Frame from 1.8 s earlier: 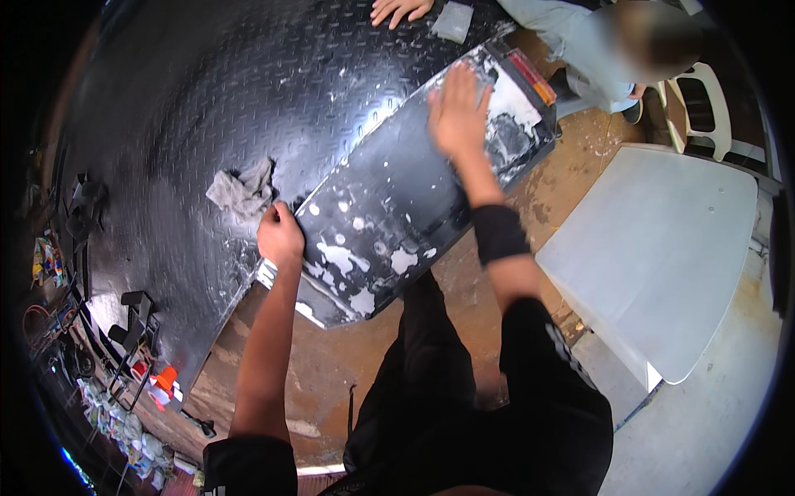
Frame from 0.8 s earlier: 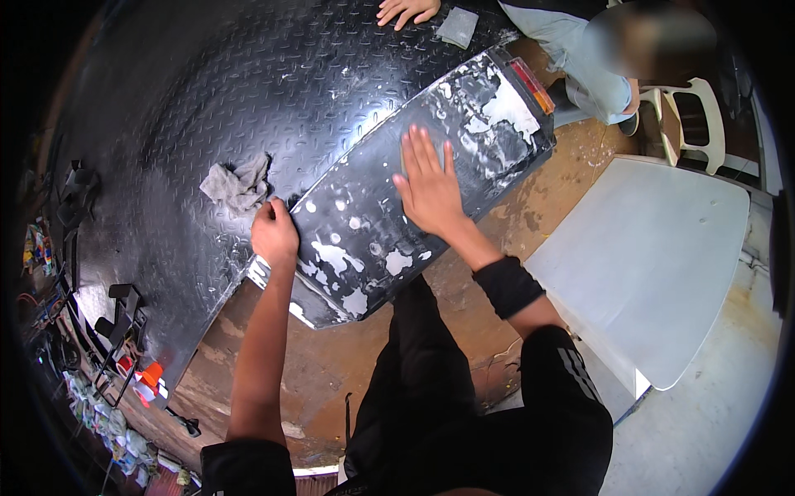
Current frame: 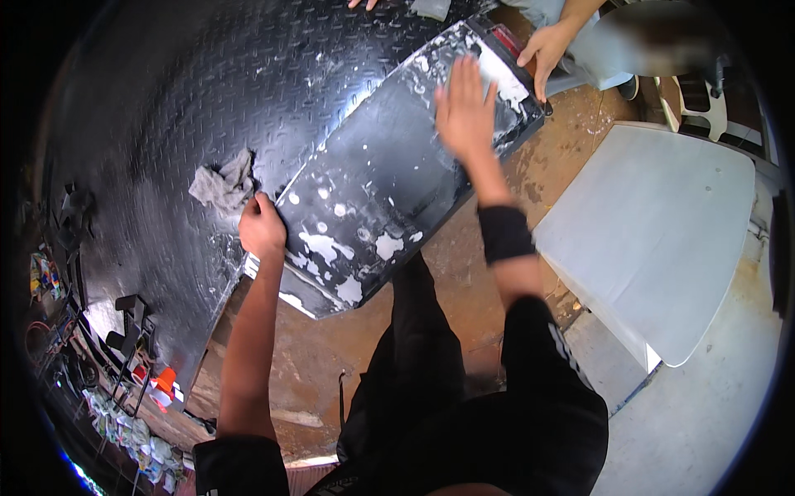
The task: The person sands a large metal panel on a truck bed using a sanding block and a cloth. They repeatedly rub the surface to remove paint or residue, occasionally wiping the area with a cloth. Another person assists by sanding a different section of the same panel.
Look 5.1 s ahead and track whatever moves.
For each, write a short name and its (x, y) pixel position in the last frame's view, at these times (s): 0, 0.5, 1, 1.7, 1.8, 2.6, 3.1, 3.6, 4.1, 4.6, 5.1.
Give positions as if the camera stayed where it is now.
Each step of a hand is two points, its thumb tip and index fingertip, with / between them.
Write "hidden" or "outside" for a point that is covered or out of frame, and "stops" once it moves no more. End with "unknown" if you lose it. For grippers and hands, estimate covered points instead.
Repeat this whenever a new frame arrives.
right hand: (444, 91)/(466, 62) (443, 120)/(469, 91) (443, 136)/(468, 106) (452, 66)/(475, 44) (442, 104)/(465, 77) (498, 103)/(526, 93) (452, 125)/(477, 99) (407, 137)/(422, 102) (359, 154)/(374, 114) (373, 119)/(394, 82) (385, 82)/(407, 50)

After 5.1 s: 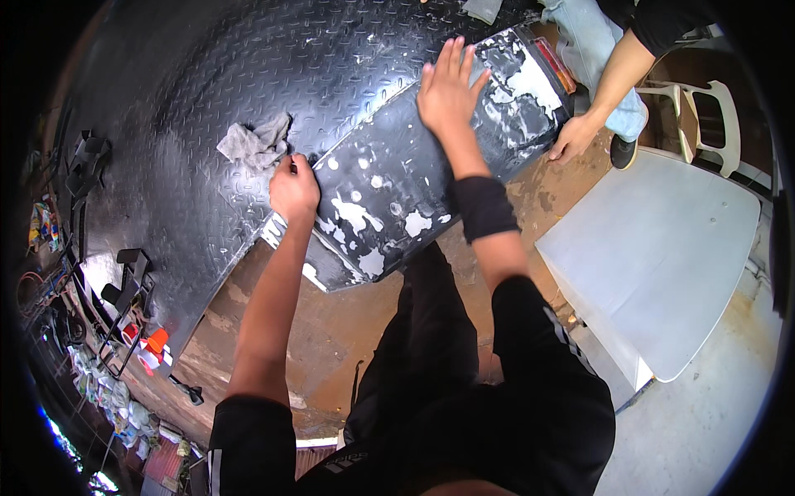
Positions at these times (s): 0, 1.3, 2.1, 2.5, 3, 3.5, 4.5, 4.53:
grey and yellow sandpaper pad: hidden hidden (482, 116) (482, 113) (483, 119) (478, 119) (502, 123) (498, 129)
right hand: (427, 72)/(450, 47) (427, 102)/(445, 72) (423, 131)/(427, 100) (424, 132)/(428, 101) (428, 131)/(429, 101) (438, 168)/(439, 138) (469, 116)/(496, 89) (469, 119)/(497, 93)

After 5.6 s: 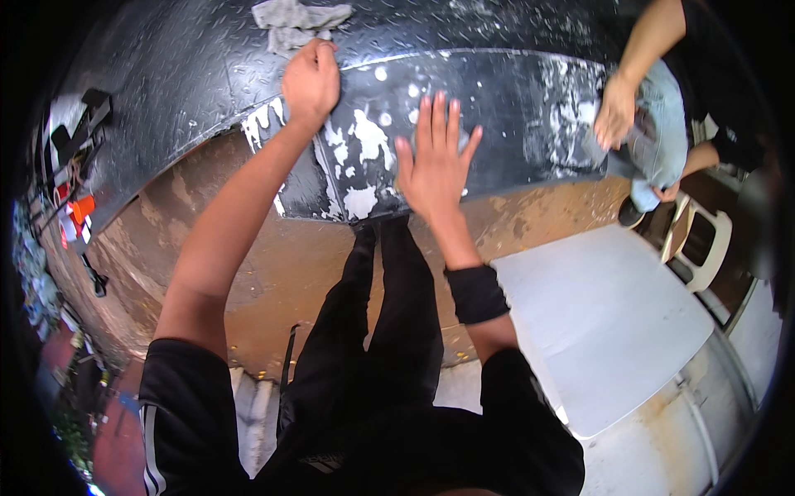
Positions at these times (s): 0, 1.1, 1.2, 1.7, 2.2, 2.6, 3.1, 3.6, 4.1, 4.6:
grey and yellow sandpaper pad: hidden (391, 147) (370, 127) (380, 129) (421, 177) (420, 182) (434, 192) (419, 178) (371, 130) (384, 148)
left hand: (325, 45)/(334, 49) (258, 162)/(277, 167) (261, 155)/(279, 165) (269, 158)/(284, 165) (263, 165)/(279, 173) (262, 167)/(276, 175) (261, 167)/(273, 177) (262, 165)/(276, 174) stops
right hand: (405, 130)/(437, 94) (351, 124)/(341, 79) (342, 112)/(332, 67) (358, 114)/(349, 69) (386, 140)/(375, 95) (385, 152)/(372, 110) (398, 163)/(388, 120) (380, 144)/(375, 98) (344, 116)/(333, 70) (357, 124)/(349, 78)

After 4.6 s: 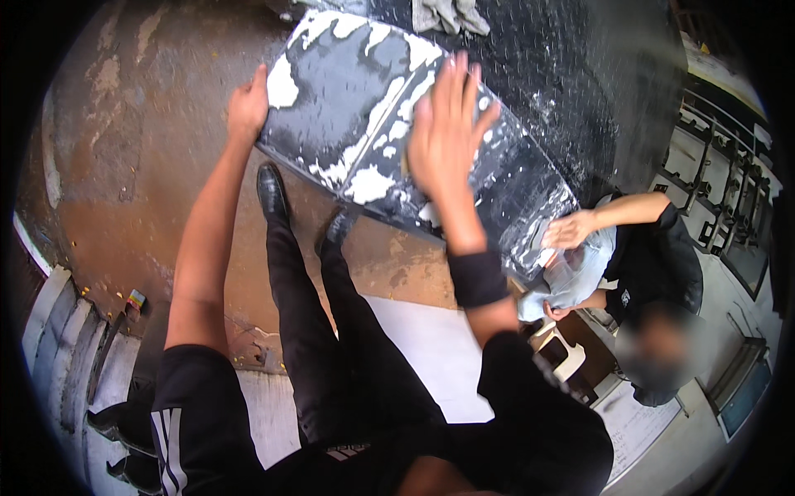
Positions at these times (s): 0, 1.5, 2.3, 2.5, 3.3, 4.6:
grey and yellow sandpaper pad: (422, 154) (464, 215) (470, 184) (421, 122) (502, 217) (513, 214)
right hand: (424, 115)/(454, 77) (450, 177)/(457, 143) (434, 194)/(471, 162) (389, 154)/(431, 108) (472, 223)/(502, 201) (473, 151)/(493, 125)

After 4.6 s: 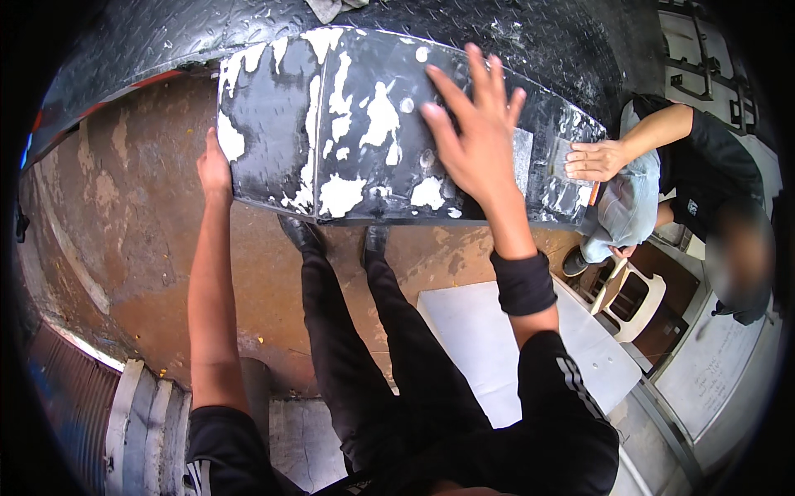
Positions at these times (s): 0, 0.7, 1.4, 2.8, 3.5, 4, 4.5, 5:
grey and yellow sandpaper pad: (514, 161) (362, 118) (351, 39) (398, 207) (400, 133) (417, 102) (442, 98) (429, 77)
left hand: (211, 128)/(229, 146) (215, 132)/(229, 148) (223, 126)/(238, 143) (222, 126)/(233, 140) (218, 128)/(231, 143) (221, 126)/(237, 139) stops
right hand: (436, 111)/(445, 74) (349, 145)/(360, 83) (345, 100)/(365, 40) (402, 246)/(385, 189) (396, 170)/(400, 106) (406, 146)/(427, 84) (418, 144)/(452, 88) (404, 126)/(442, 67)

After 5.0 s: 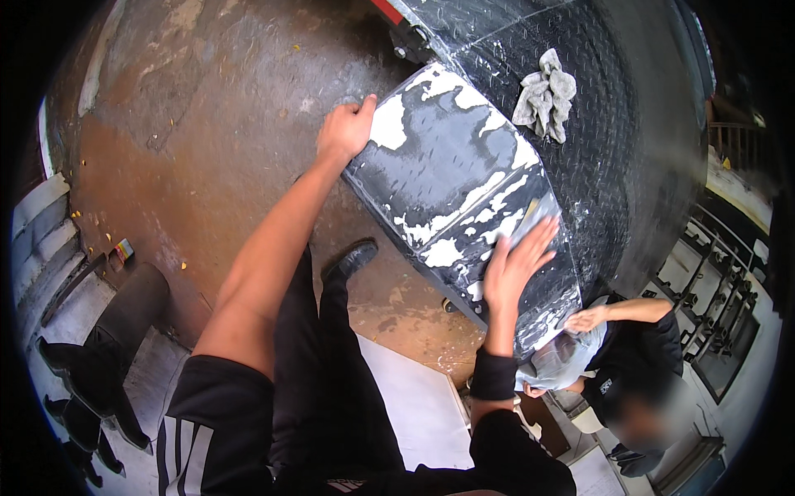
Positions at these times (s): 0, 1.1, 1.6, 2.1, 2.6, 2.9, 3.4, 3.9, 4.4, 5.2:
grey and yellow sandpaper pad: (535, 221) (466, 204) (473, 233) (480, 259) (513, 209) (488, 236) (512, 210) (508, 212) (472, 261) (535, 166)
left hand: (372, 99)/(361, 116) (356, 93)/(343, 109) (353, 89)/(340, 106) (351, 89)/(339, 107) (358, 88)/(347, 107) (350, 85)/(341, 102) (359, 84)/(347, 102) (358, 86)/(345, 107) (354, 90)/(342, 107) (363, 93)/(352, 112)
right hand: (498, 235)/(545, 219) (434, 242)/(490, 207) unknown

